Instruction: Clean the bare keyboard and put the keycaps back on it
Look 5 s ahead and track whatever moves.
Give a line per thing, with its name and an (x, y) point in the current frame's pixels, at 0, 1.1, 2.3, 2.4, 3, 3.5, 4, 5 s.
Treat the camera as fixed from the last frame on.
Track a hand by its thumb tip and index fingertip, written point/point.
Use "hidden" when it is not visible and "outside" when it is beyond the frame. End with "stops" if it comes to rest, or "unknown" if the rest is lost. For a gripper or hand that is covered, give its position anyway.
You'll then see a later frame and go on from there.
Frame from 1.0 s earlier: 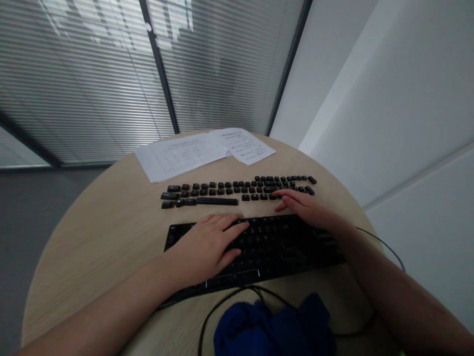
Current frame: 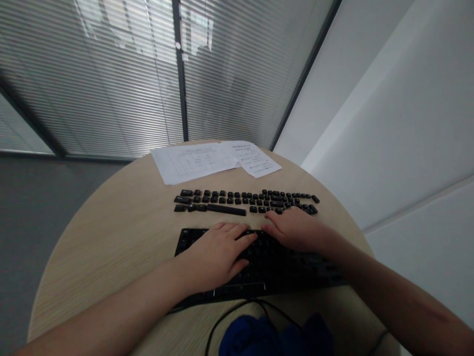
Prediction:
small black keycap: (264, 192) (264, 191) (282, 246) (282, 247) (283, 247) (282, 247) (282, 247) hidden
left hand: (244, 261)/(257, 238) (245, 263)/(257, 240) (237, 255)/(246, 229) (237, 255)/(246, 229) (236, 255)/(245, 229) (235, 256)/(245, 229) (235, 255)/(244, 228) (225, 253)/(238, 227)
right hand: (263, 226)/(268, 222) (266, 191)/(265, 192) (286, 252)/(280, 254) (286, 253)/(280, 256) (287, 253)/(285, 257) (286, 252)/(282, 256) (294, 260)/(279, 256) (308, 210)/(300, 207)

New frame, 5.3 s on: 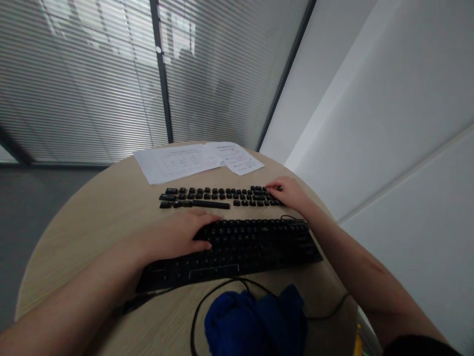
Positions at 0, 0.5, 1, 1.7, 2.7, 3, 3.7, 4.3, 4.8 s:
small black keycap: (253, 188) (252, 187) (249, 185) (269, 198) (260, 233) stops
right hand: (268, 190)/(265, 189) (254, 187)/(253, 187) (251, 187)/(249, 186) (272, 200)/(268, 196) (263, 238)/(260, 238) stops

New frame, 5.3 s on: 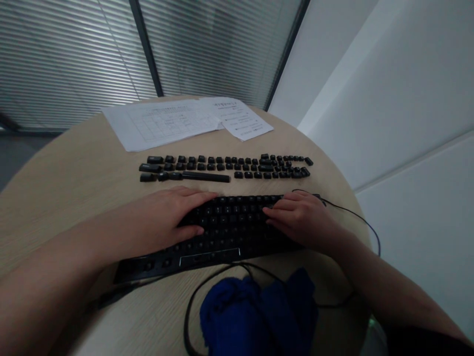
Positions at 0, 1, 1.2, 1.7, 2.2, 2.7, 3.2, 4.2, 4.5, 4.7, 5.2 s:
wide black keycap: (264, 156) (264, 156) (264, 156) (264, 156) (263, 155) (257, 151) (263, 144) (278, 211) stops
right hand: (269, 219)/(265, 215) (269, 219)/(268, 217) (273, 223)/(268, 222) (288, 170)/(279, 171) (265, 155)/(263, 156) (259, 153)/(258, 152) (268, 148)/(262, 147) (282, 219)/(277, 218) stops

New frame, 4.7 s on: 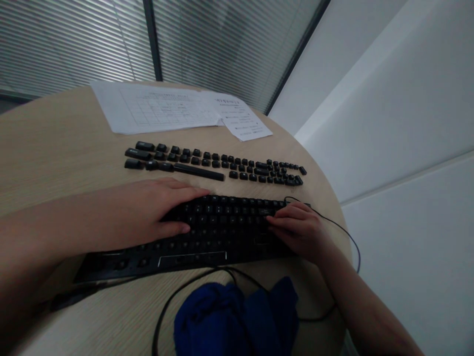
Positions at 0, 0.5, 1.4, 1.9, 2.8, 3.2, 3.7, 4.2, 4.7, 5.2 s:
left hand: (185, 220)/(208, 194) (185, 219)/(208, 194) (186, 219)/(208, 193) (186, 219)/(207, 194) (180, 218)/(203, 192) (182, 221)/(205, 190) (178, 224)/(206, 192) stops
right hand: (271, 225)/(266, 223) (271, 225)/(268, 226) (273, 225)/(267, 223) (272, 225)/(266, 228) (320, 192)/(310, 192) (314, 191)/(313, 177) (311, 191)/(306, 179) (302, 181)/(295, 173) (269, 157)/(272, 157) (261, 160)/(266, 160)

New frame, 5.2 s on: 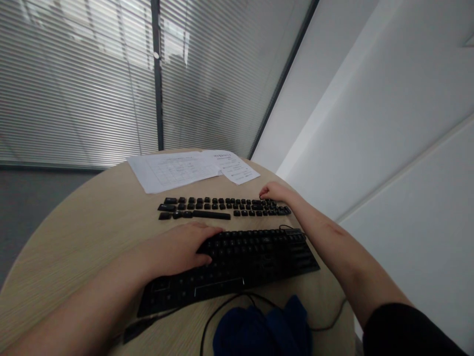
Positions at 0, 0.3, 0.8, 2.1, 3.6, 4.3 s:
small black keycap: (261, 197) (263, 193) (284, 238) (281, 244) hidden hidden
right hand: (258, 198)/(261, 197) (264, 194)/(261, 194) (287, 243)/(281, 240) (281, 248)/(283, 252) (279, 187)/(276, 186) (267, 196)/(264, 197)

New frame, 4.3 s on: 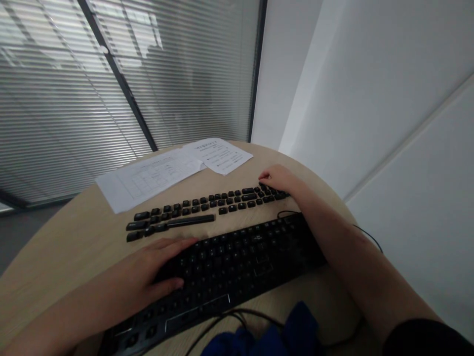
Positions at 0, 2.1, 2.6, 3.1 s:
small black keycap: (261, 184) (283, 239) stops
right hand: (261, 181)/(259, 182) (287, 240)/(283, 238) stops

